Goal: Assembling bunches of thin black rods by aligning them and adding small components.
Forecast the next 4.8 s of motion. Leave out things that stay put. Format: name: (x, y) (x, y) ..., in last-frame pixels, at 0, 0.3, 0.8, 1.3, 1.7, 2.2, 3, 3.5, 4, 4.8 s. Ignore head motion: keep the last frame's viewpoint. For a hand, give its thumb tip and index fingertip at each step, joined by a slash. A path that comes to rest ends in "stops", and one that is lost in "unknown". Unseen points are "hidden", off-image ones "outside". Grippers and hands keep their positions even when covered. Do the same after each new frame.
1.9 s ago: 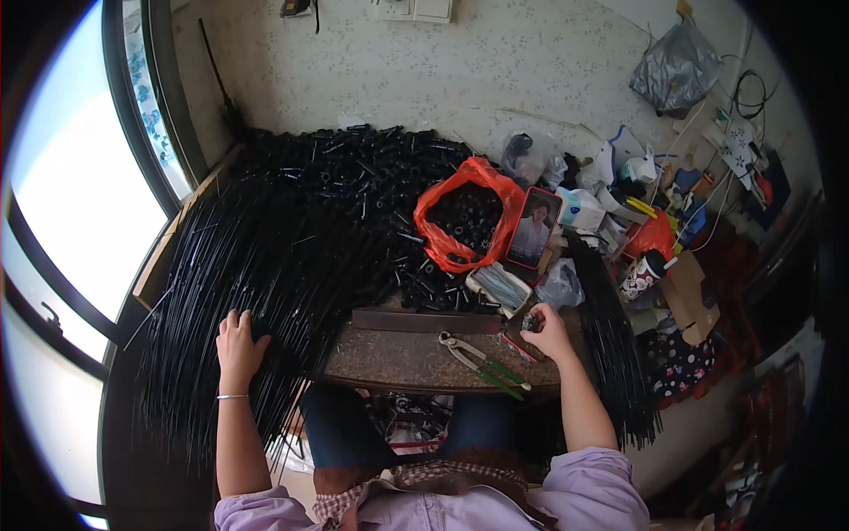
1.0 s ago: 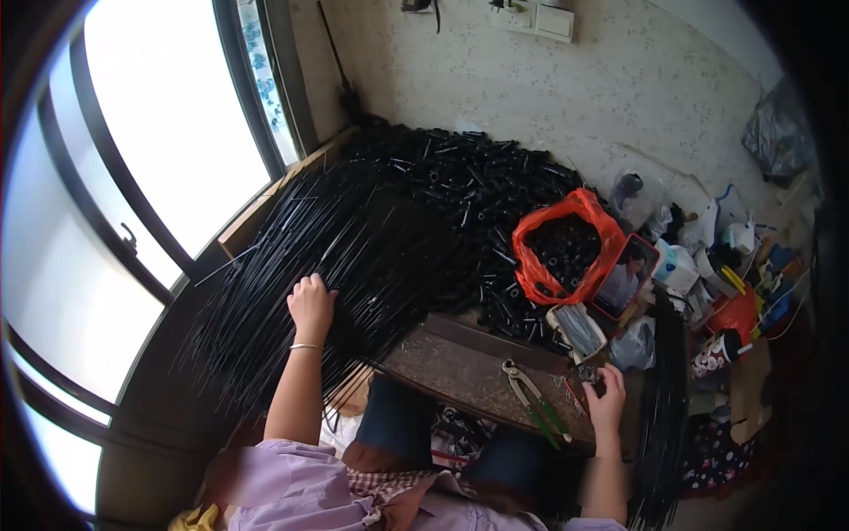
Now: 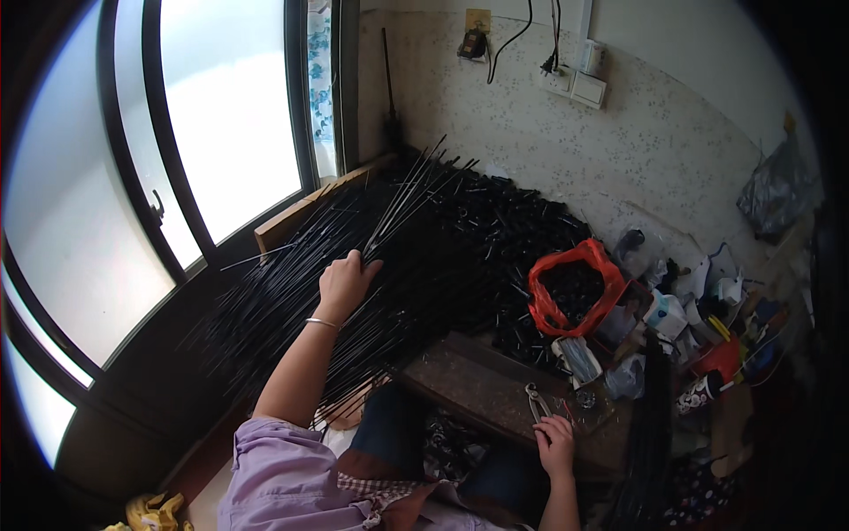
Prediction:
bunch of thin black rods: (365, 259) (448, 216) (528, 305) (536, 330) (495, 300) (539, 319) (507, 398) (512, 391) (503, 379) (517, 358)
single thin black rod: hidden hidden hidden (623, 247) (633, 376) hidden hidden hidden hidden hidden
green-handled pincers: (544, 417) (543, 416) (558, 429) stops
left hand: (374, 266)/(358, 268) (474, 211)/(467, 215) (544, 320)/(545, 315) (543, 351)/(552, 347) (512, 317)/(511, 320) (553, 347)/(560, 331) (491, 434)/(506, 420) (478, 442)/(506, 439) (488, 436)/(513, 419) (522, 423)/(534, 417)
right hand: (539, 433)/(539, 428) (540, 433)/(540, 428) (536, 431)/(549, 410) (526, 394)/(516, 392) (663, 384)/(639, 381) (487, 421)/(492, 400) (571, 328)/(555, 328) (547, 372)/(527, 376) (499, 430)/(493, 411) (570, 355)/(574, 348)

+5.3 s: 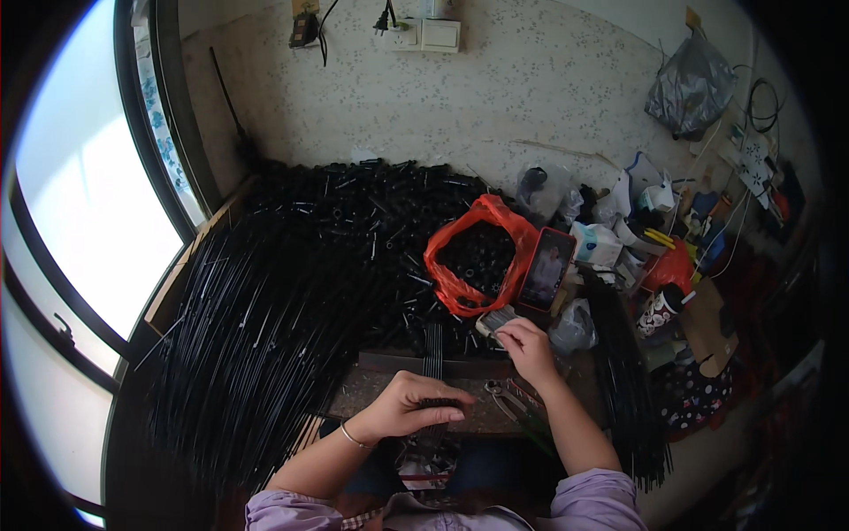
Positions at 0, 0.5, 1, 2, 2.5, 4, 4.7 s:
bunch of thin black rods: (434, 365) (428, 387) (426, 395) (428, 404) (426, 407) (427, 415) (424, 418)
short thin metal wire: (495, 332) (478, 408) (468, 426) hidden hidden hidden hidden
short thin metal wire: hidden hidden hidden (512, 325) (462, 347) (425, 370) (449, 357)
left hand: (459, 417)/(468, 402) (467, 422)/(471, 409) (476, 439)/(479, 420) (416, 454)/(436, 419) (419, 456)/(437, 419) (431, 464)/(441, 418) (428, 460)/(439, 417)
right hand: (503, 339)/(502, 332) (498, 417)/(487, 406) (490, 429)/(479, 416) (514, 335)/(515, 332) (461, 357)/(454, 357) (428, 383)/(422, 376) (463, 354)/(461, 351)

